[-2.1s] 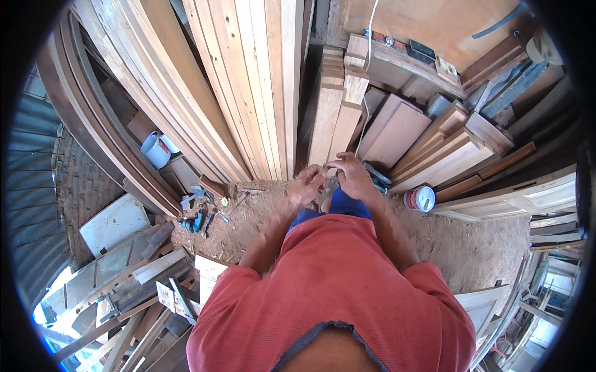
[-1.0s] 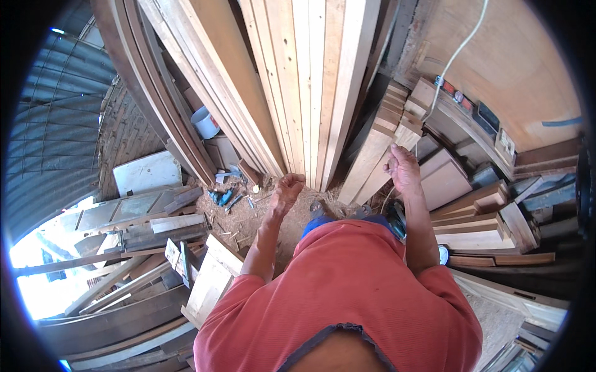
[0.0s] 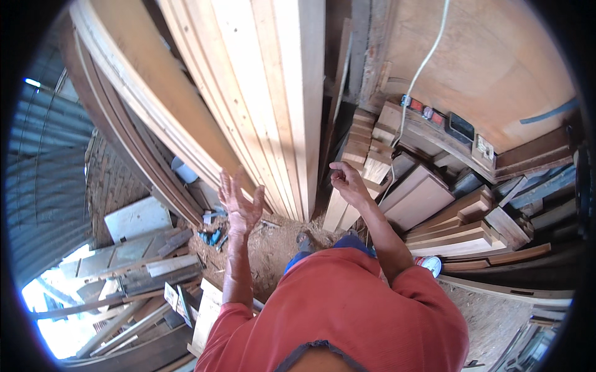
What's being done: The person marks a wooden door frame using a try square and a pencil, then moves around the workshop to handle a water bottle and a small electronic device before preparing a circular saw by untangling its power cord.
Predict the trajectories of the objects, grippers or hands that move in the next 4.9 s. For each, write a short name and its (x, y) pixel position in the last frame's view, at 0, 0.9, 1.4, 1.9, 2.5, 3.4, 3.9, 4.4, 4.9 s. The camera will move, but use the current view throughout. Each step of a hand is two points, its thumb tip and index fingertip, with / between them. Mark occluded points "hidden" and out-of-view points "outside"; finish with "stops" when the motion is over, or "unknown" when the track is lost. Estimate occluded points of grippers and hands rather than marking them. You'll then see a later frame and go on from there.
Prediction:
small keypad mobile phone: hidden (314, 77) (306, 81) (297, 87) (299, 82) (312, 83) (315, 83) (314, 78) (314, 78)
left hand: (264, 188)/(239, 168) (305, 111)/(261, 90) (305, 115)/(287, 102) (304, 110)/(274, 89) (303, 112)/(261, 93) (306, 114)/(290, 107) (305, 125)/(301, 107) (305, 111)/(297, 107) (306, 105)/(260, 86)
right hand: (334, 177)/(331, 169) (305, 88)/(308, 82) (306, 93)/(314, 88) (297, 92)/(293, 91) (301, 89)/(294, 84) (305, 89)/(309, 81) (308, 94)/(315, 88) (280, 60)/(284, 54) (285, 62)/(289, 56)

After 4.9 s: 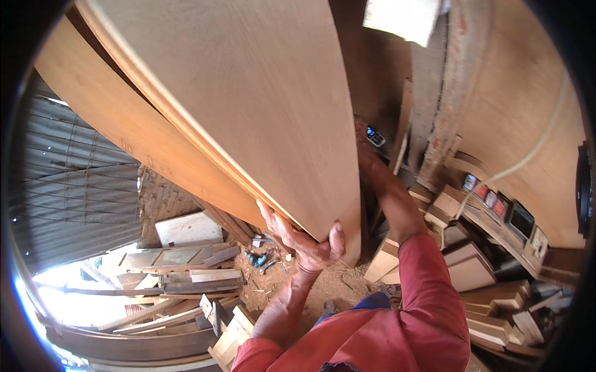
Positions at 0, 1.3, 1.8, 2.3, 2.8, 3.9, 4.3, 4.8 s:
clear plastic water bottle: hidden (313, 339) (250, 363) outside outside (288, 342) (317, 332) (356, 312)
blue bottle cap: hidden outside outside outside outside outside outside (370, 338)
left hand: (339, 223)/(281, 209) (312, 350)/(338, 321) outside/(234, 371) outside outside (304, 347)/(300, 315) (327, 341)/(326, 313) (354, 323)/(349, 297)
right hand: (338, 123)/(343, 114) (328, 367)/(310, 355) outside outside/(344, 362) (344, 369)/(340, 350) outside/(285, 367) (323, 355)/(334, 341) (366, 323)/(377, 314)

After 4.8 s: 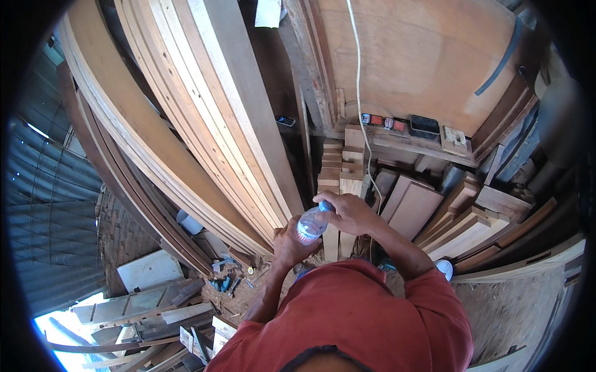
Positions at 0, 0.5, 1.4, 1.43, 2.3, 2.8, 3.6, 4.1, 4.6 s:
clear plastic water bottle: (312, 224) (324, 184) (254, 99) (251, 101) hidden hidden hidden hidden hidden
blue bottle cap: (325, 206) (319, 163) (249, 94) (247, 97) hidden hidden hidden hidden hidden
left hand: (318, 241)/(301, 218) (256, 150)/(220, 127) (263, 158)/(221, 140) (264, 157)/(222, 139) (266, 149)/(226, 129) (271, 133)/(237, 110) (233, 328)/(225, 331) (245, 330)/(239, 328) (243, 324)/(239, 317)
right hand: (320, 212)/(325, 205) (312, 173)/(319, 166) (248, 106)/(250, 99) (248, 104)/(250, 96) (251, 104)/(257, 100) (323, 145)/(326, 151) (342, 278)/(345, 282) (344, 302)/(348, 301) (356, 308)/(360, 309)

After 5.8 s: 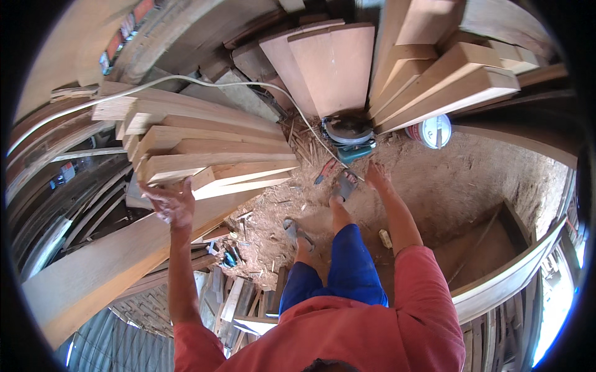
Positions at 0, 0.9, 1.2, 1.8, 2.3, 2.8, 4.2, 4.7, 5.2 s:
teal circular saw with black cord: (349, 136) (358, 159) (348, 199) (266, 270) (240, 278) (241, 276) (238, 273) (237, 279) (240, 279)
left hand: (188, 178)/(140, 183) (191, 177)/(140, 185) (187, 178)/(143, 170) (249, 266)/(254, 266) (229, 283)/(225, 273) (229, 284)/(228, 276) (225, 267)/(224, 265) (225, 269)/(226, 265) (239, 268)/(242, 263)
right hand: (369, 174)/(372, 163) (351, 172)/(353, 168) (345, 208)/(348, 205) (253, 290)/(257, 275) (260, 261)/(262, 254) (260, 264)/(266, 259) (259, 294)/(267, 283) (248, 307)/(258, 294) (244, 298)/(255, 290)

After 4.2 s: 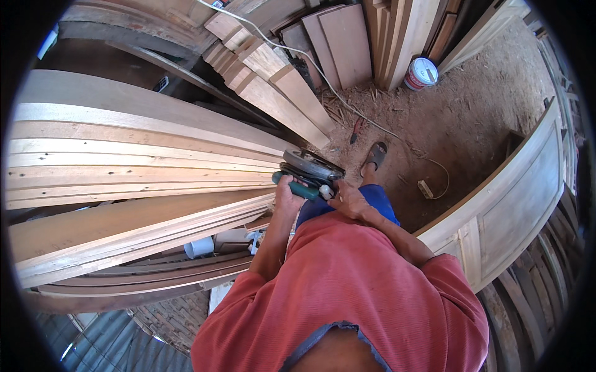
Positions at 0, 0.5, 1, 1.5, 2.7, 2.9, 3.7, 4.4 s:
teal circular saw with black cord: (308, 176) (310, 172) (311, 180) (317, 182) (352, 152) (355, 154) (364, 160) (406, 160)
left hand: (292, 175)/(292, 176) (294, 174)/(294, 173) (306, 179)/(308, 174) (312, 181)/(309, 180) (329, 144)/(324, 149) (331, 138)/(329, 145) (353, 154)/(354, 142) (380, 138)/(376, 139)
right hand: (331, 200)/(338, 186) (325, 203)/(334, 183) (320, 190)/(329, 183) (326, 157)/(327, 153) (348, 185)/(345, 185) (355, 182)/(351, 183) (411, 155)/(412, 154) (373, 163)/(376, 156)

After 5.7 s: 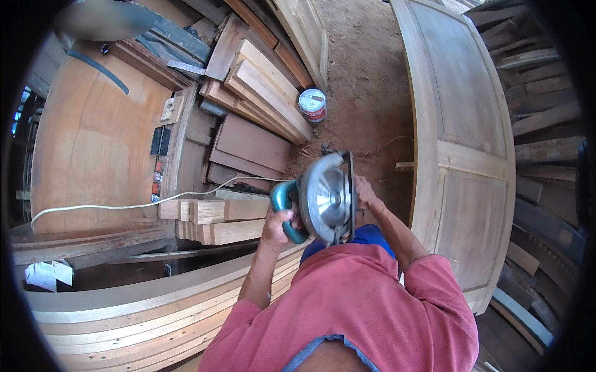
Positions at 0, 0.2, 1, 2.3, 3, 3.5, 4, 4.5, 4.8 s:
teal circular saw with black cord: (319, 200) (319, 183) (306, 224) (304, 208) (314, 216) (321, 195) (301, 203) (307, 216) (307, 204)
left hand: (291, 212)/(295, 207) (284, 194)/(286, 198) (291, 233)/(295, 204) (289, 207)/(286, 204) (293, 222)/(298, 197) (287, 202)/(287, 205) (287, 205)/(283, 201) (288, 223)/(288, 202) (285, 207)/(284, 210)
right hand: (349, 187)/(349, 179) (330, 208)/(327, 200) (328, 150)/(330, 145) (331, 190)/(331, 196) (347, 191)/(347, 184) (316, 212)/(316, 197) (326, 227)/(328, 232) (334, 172)/(333, 163) (331, 229)/(329, 223)

